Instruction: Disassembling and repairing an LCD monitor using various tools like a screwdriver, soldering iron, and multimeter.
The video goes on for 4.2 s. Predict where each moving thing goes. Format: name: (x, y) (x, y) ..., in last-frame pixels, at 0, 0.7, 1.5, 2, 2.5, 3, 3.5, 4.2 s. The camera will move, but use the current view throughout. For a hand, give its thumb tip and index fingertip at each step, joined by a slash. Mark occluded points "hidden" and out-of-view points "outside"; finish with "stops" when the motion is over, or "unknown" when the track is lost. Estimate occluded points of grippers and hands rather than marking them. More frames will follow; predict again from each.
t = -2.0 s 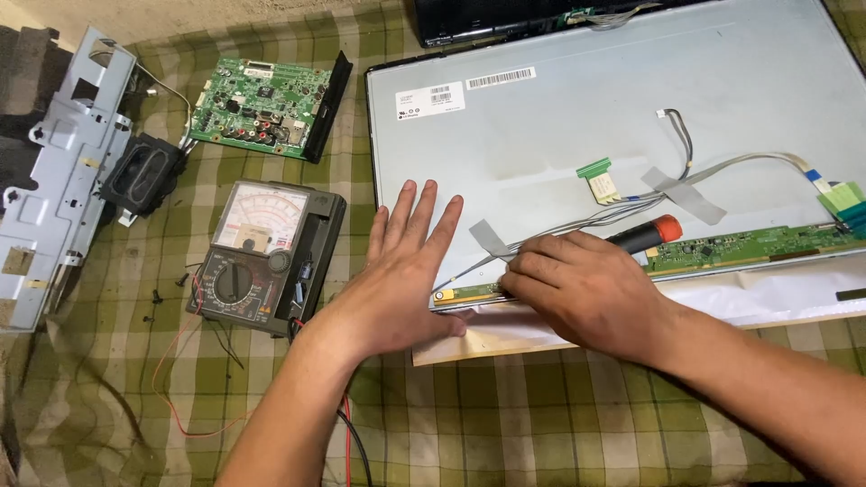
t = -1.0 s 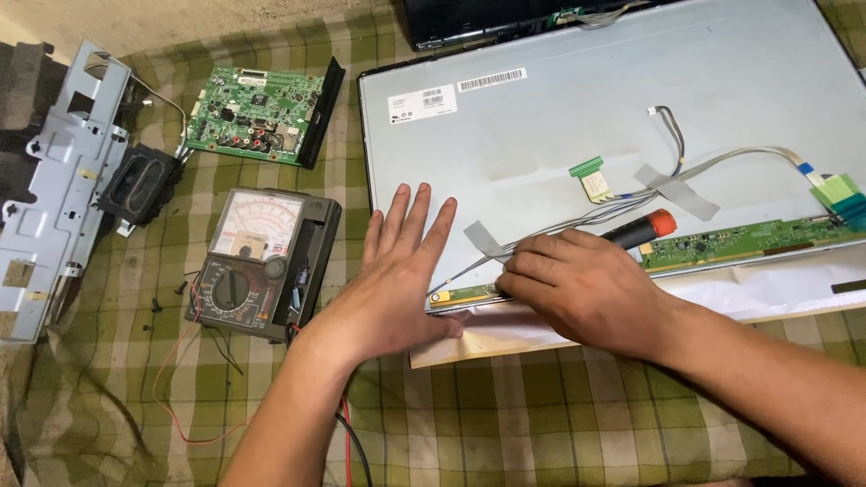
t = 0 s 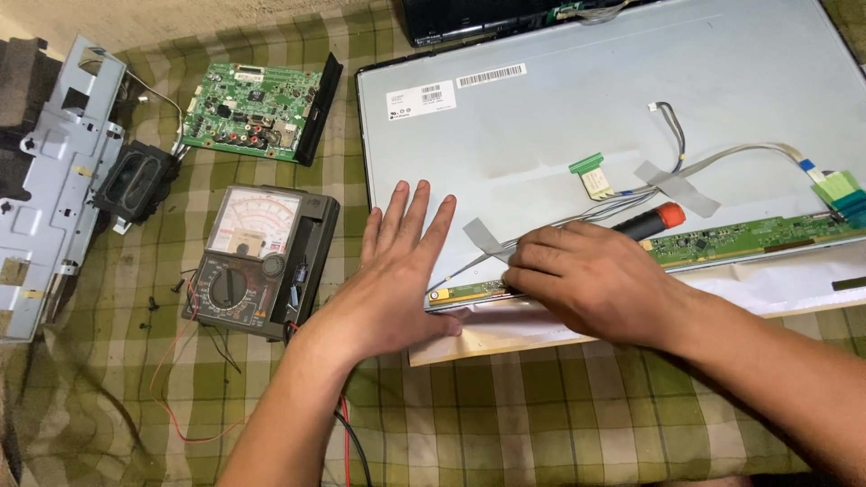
black and orange utility knife: (628, 230) (627, 230) (639, 247) stops

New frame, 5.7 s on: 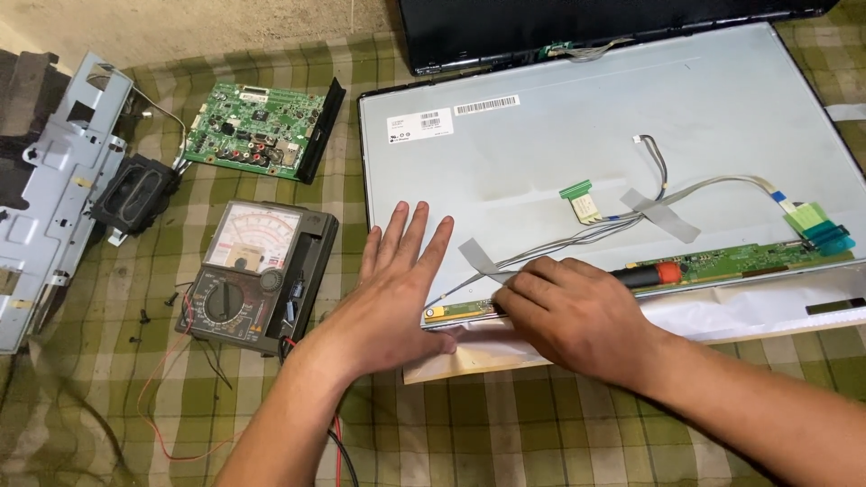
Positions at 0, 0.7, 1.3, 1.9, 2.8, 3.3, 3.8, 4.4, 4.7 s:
black and orange utility knife: (626, 277) (638, 273) (640, 280) (648, 275) outside stops
blue-handled paintbrush: hidden outside outside outside outside outside (805, 192) (507, 312) (478, 316)
silver foil cover flap: (660, 318) (682, 320) (679, 321) (679, 315) (638, 329) (661, 340) (646, 341) (704, 329) (675, 333)
right hand: (503, 305)/(502, 301) (516, 310)/(511, 302) (511, 315)/(509, 307) (517, 311)/(519, 311) outside outside (754, 354)/(728, 272) (537, 332)/(499, 299) (524, 342)/(490, 313)

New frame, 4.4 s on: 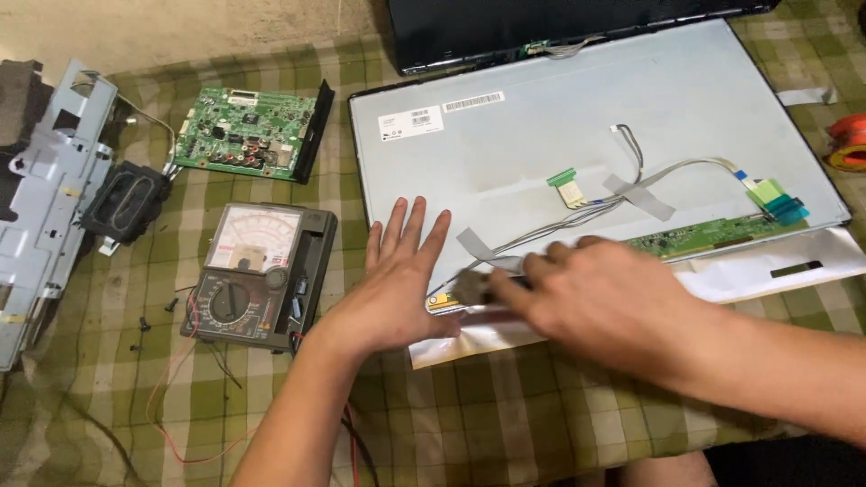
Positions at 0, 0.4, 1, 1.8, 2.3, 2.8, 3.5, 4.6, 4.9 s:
blue-handled paintbrush: (506, 287) (478, 293) outside outside outside outside outside outside hidden
orange soldering iron: outside outside outside outside outside outside outside (752, 178) (726, 182)
orange solder wire spool: (850, 142) (850, 142) (850, 142) (850, 142) (850, 142) (850, 142) (642, 266) (555, 265) (461, 255)
silver foil cover flap: (683, 287) (658, 294) (618, 301) (663, 292) (645, 286) (613, 298) (670, 293) stops
left hand: (465, 334)/(444, 209) (467, 333)/(447, 212) (454, 323)/(440, 214) (443, 268)/(426, 226) (456, 273)/(440, 219) (456, 323)/(442, 218) (662, 263)/(668, 211) (651, 285)/(626, 240) (521, 258)/(513, 243)
right hand: (535, 302)/(498, 275) (524, 313)/(490, 289) outside outside outside outside (784, 310)/outside (702, 225)/(730, 228) (726, 270)/(709, 219)

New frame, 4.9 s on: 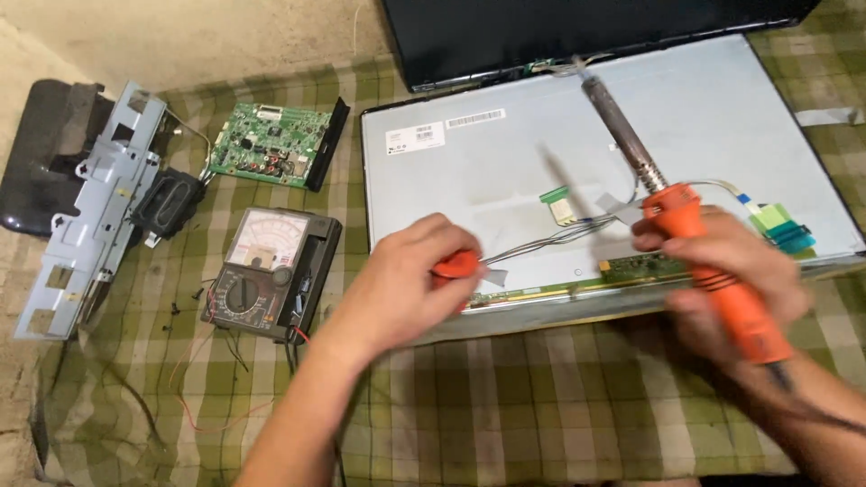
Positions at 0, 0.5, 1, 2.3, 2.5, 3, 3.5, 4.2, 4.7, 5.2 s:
orange soldering iron: (674, 214) (633, 230) (583, 270) (563, 276) (563, 277) (565, 279) (563, 278) (559, 277) stops
orange solder wire spool: (457, 265) (439, 313) (423, 325) stops
silver foil cover flap: (616, 304) (571, 321) (553, 318) (552, 318) (554, 320) (555, 321) stops
left hand: (484, 275)/(480, 260) (437, 313)/(428, 318) (412, 313)/(420, 326) (411, 311)/(410, 326) stops
right hand: (677, 298)/(668, 247) (733, 226)/(684, 218) (671, 275)/(638, 267) (646, 288)/(615, 275) (645, 289)/(614, 276) (645, 288)/(614, 278) (641, 289)/(611, 277) (635, 291)/(608, 277) stops

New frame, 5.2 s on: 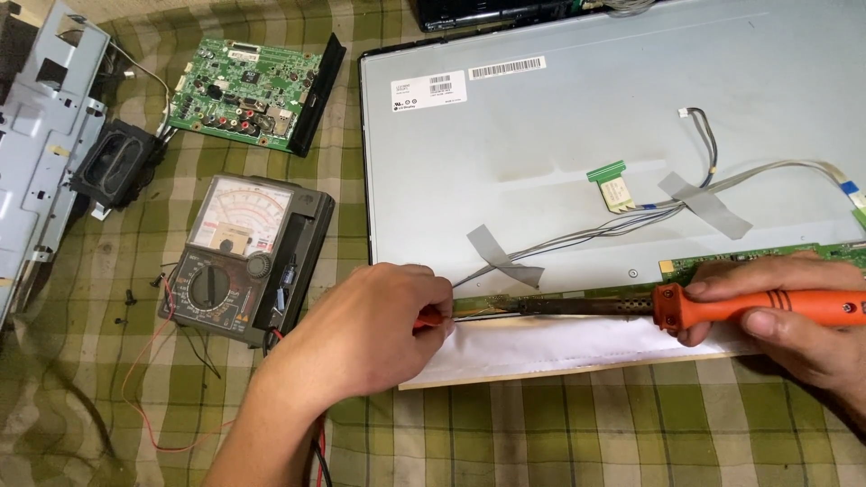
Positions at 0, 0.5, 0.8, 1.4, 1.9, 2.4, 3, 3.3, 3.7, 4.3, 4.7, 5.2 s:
orange soldering iron: (675, 306) (673, 307) (675, 304) (687, 301) (746, 266) hidden outside (749, 223) (700, 278) (691, 281) stops
orange solder wire spool: (426, 319) (426, 319) (428, 318) (429, 317) (432, 316) (422, 290) (456, 296) (450, 312) stops
silver foil cover flap: (624, 342) (625, 342) (627, 341) (630, 340) (665, 343) (677, 323) (677, 323) (662, 330) (645, 336) stops
left hand: (435, 320)/(428, 338) (432, 318)/(427, 336) (434, 318)/(424, 334) (436, 319)/(428, 335) (435, 330)/(428, 337) (440, 303)/(443, 308) (475, 304)/(462, 306) (447, 316)/(449, 319) (446, 318)/(448, 326) stops
right hand: (744, 316)/(694, 285) (737, 316)/(688, 287) (742, 311)/(693, 285) (761, 305)/(708, 281) (843, 266)/(775, 243) unknown

